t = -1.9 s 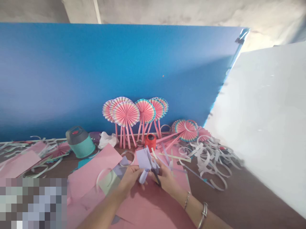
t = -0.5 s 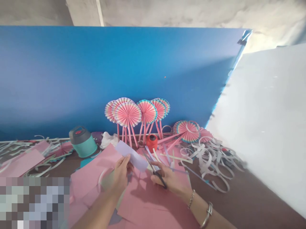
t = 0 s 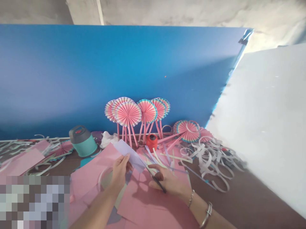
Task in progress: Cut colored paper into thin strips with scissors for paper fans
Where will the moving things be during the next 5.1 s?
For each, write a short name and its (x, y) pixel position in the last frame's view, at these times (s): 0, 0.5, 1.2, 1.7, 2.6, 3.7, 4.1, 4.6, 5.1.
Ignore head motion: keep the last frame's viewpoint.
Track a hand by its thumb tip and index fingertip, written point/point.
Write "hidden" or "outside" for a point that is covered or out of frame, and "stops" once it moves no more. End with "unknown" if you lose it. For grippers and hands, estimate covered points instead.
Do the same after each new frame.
lavender paper piece: (130, 156) (131, 157) (131, 156) (131, 157) (138, 160) (138, 161) (139, 161) (143, 165) (144, 166)
left hand: (130, 154)/(130, 165) (130, 154)/(131, 165) (130, 155)/(131, 164) (130, 155)/(130, 164) (139, 159)/(138, 169) (139, 158)/(138, 170) (138, 158)/(138, 169) (143, 161)/(143, 175) (145, 162)/(146, 177)
right hand: (149, 186)/(148, 169) (149, 186)/(148, 169) (150, 185)/(149, 178) (151, 185)/(149, 182) (147, 183)/(153, 184) (149, 183)/(147, 175) (149, 186)/(148, 171) (148, 184)/(149, 165) (147, 181)/(149, 163)

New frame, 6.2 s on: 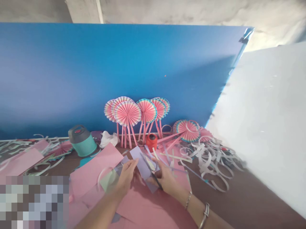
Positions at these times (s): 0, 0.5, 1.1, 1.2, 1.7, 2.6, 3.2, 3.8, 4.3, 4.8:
black-handled scissors: (153, 174) (154, 174) (154, 173) (153, 173) (154, 173) (156, 169) (155, 173) (157, 168) (155, 170) (152, 176)
lavender paper piece: (143, 167) (145, 169) (146, 169) (146, 169) (146, 169) (140, 163) (129, 155) stops
left hand: (140, 159)/(143, 171) (143, 161)/(143, 174) (145, 162)/(144, 175) (145, 163)/(144, 175) (145, 163)/(144, 175) (139, 158)/(140, 165) (130, 154)/(129, 160) (131, 155)/(130, 160) (131, 155)/(131, 158) (131, 155)/(131, 161)
right hand: (147, 180)/(150, 161) (147, 179)/(149, 161) (147, 180)/(149, 161) (147, 180)/(149, 162) (148, 178)/(150, 160) (151, 175)/(153, 157) (150, 180)/(150, 159) (155, 170)/(153, 155) (151, 177)/(149, 171) (147, 188)/(147, 183)

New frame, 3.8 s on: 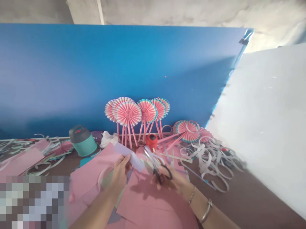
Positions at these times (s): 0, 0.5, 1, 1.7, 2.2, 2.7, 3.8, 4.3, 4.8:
black-handled scissors: (157, 168) (155, 170) (152, 176) stops
left hand: (132, 155)/(130, 160) (131, 155)/(131, 158) (131, 155)/(131, 162) (131, 155)/(132, 161) (131, 156)/(131, 162) (131, 156)/(130, 163) (130, 156)/(131, 161) (131, 155)/(131, 164) (135, 157)/(134, 166)
right hand: (155, 170)/(154, 155) (151, 177)/(149, 171) (147, 188)/(147, 183) (147, 187)/(146, 184) (148, 186)/(148, 184) (148, 186)/(147, 183) stops

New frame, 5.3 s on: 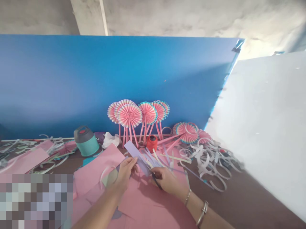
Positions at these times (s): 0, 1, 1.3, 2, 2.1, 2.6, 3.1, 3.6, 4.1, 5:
lavender paper piece: (137, 158) (139, 160) (141, 161) (141, 161) (141, 161) (141, 163) (144, 166) (144, 167) (145, 168) (146, 169)
left hand: (137, 158)/(137, 167) (139, 159)/(139, 167) (143, 160)/(141, 170) (143, 161)/(141, 170) (143, 162)/(140, 170) (140, 158)/(139, 168) (143, 161)/(142, 170) (144, 161)/(142, 170) (146, 165)/(143, 174) (147, 166)/(146, 175)

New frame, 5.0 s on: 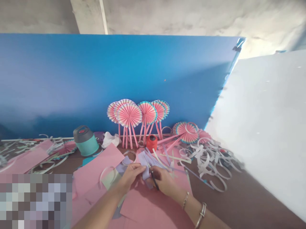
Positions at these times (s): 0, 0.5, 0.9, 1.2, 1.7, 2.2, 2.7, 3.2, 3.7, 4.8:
black-handled scissors: (152, 172) (152, 172) (153, 170) (155, 167) (156, 167) (152, 175) stops
lavender paper piece: (145, 169) (145, 169) (144, 166) (143, 162) (136, 156) (131, 152) (132, 153) stops
left hand: (147, 166)/(146, 175) (146, 166)/(145, 175) (144, 162)/(142, 172) (141, 158)/(141, 167) (135, 156)/(136, 162) (130, 154)/(132, 159) stops
right hand: (150, 180)/(149, 178) (149, 180)/(149, 177) (149, 177)/(149, 173) (152, 174)/(150, 168) (151, 174)/(151, 168) (149, 185)/(147, 175) (148, 184)/(147, 177) (148, 184)/(147, 178) (151, 183)/(149, 179) (150, 184)/(148, 182)

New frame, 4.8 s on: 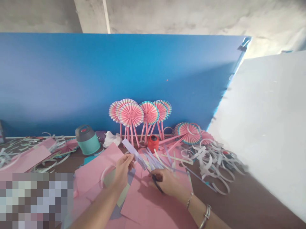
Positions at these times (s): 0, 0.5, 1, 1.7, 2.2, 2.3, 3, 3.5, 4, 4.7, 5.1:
lavender paper piece: (135, 154) (133, 154) (138, 156) (138, 156) (141, 158) (140, 158) (142, 159) (141, 159) (142, 160) (144, 162) (147, 163)
left hand: (133, 155)/(134, 160) (132, 155)/(133, 160) (139, 157)/(139, 162) (138, 157)/(138, 164) (142, 160)/(142, 165) (142, 160)/(142, 167) (143, 160)/(141, 167) (143, 160)/(141, 167) (142, 159)/(140, 166) (144, 161)/(142, 167) (147, 164)/(144, 169)
right hand: (151, 184)/(149, 182) (149, 186)/(148, 182) (149, 182)/(150, 180) (148, 185)/(148, 180) (147, 182)/(155, 181) (147, 181)/(152, 178) (149, 180)/(153, 160) (150, 180)/(152, 162) (152, 180)/(152, 162) (149, 180)/(151, 164) (149, 178)/(152, 162)

